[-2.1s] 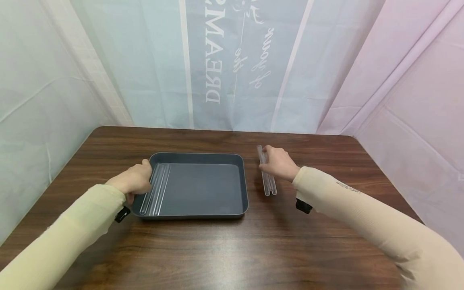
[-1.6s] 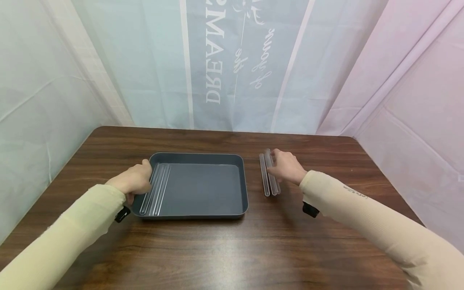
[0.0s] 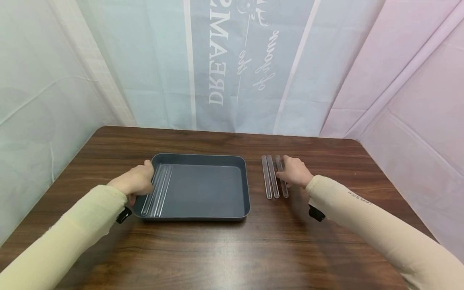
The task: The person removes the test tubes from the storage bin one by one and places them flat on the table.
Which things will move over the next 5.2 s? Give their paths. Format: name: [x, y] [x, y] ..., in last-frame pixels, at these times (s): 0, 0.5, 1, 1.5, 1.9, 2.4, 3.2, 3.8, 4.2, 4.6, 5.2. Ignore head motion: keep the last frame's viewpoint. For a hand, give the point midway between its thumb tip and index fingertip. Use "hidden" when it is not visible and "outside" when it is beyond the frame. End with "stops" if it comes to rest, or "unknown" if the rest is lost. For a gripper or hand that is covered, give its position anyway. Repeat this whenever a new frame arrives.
right hand: [284, 167] [284, 162] [273, 160] [254, 157] [244, 156] [232, 162] [212, 167] [197, 170] [188, 170] [177, 176] [166, 186]

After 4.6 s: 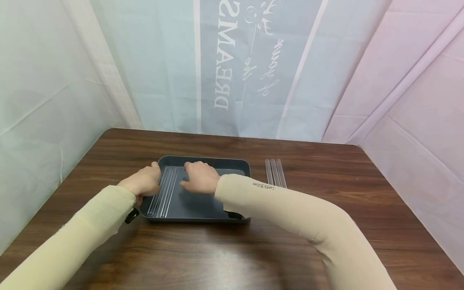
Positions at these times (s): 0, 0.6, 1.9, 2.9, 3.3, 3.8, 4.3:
clear test tube: [170, 192] [170, 192] [192, 187] [208, 179] [213, 178] [220, 174] [231, 170]
right hand: [184, 177] [173, 187] [184, 178] [204, 174] [208, 171] [216, 168] [227, 162]

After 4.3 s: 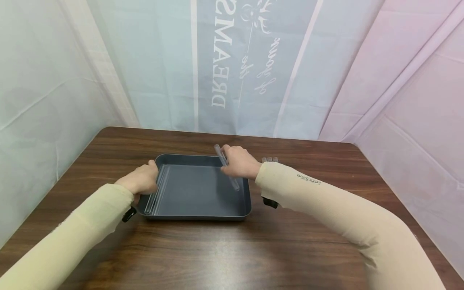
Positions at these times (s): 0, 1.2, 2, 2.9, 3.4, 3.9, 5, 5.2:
clear test tube: [227, 168] [257, 166] [268, 171] [283, 174] [288, 178] stops
right hand: [223, 160] [256, 157] [268, 162] [285, 165] [290, 169] [291, 170] [288, 165] [284, 161]

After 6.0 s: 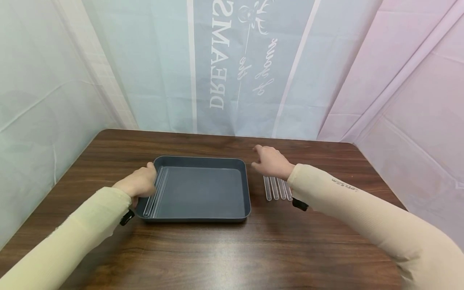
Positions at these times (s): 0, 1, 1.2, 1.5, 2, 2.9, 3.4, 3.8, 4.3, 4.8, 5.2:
clear test tube: [159, 193] [159, 193] [159, 193] [159, 193] [159, 193] [159, 193] [159, 193] [159, 192] [168, 192] [177, 189] [182, 190]
right hand: [257, 157] [226, 162] [219, 165] [207, 168] [198, 170] [171, 179] [163, 184] [160, 183] [164, 183] [172, 179] [174, 179]

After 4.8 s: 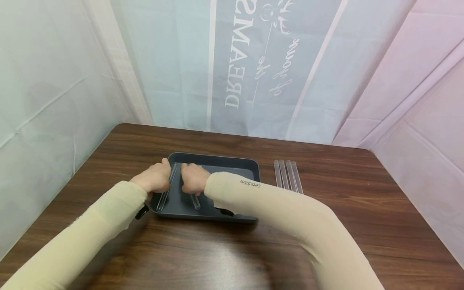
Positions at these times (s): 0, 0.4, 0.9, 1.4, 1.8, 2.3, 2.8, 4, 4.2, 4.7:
clear test tube: [190, 187] [194, 188] [200, 179] [214, 173] [227, 169] [244, 167] [255, 165] [287, 175] [292, 173] [302, 178]
right hand: [186, 177] [188, 177] [195, 168] [210, 162] [223, 158] [241, 155] [255, 153] [288, 163] [293, 163] [305, 167]

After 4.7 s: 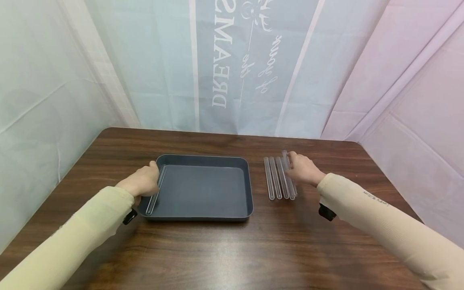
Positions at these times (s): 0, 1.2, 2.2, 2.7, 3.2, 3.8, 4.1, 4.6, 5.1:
right hand: [293, 163] [298, 169] [268, 151] [241, 154] [221, 161] [196, 168] [181, 173] [167, 178] [159, 183]

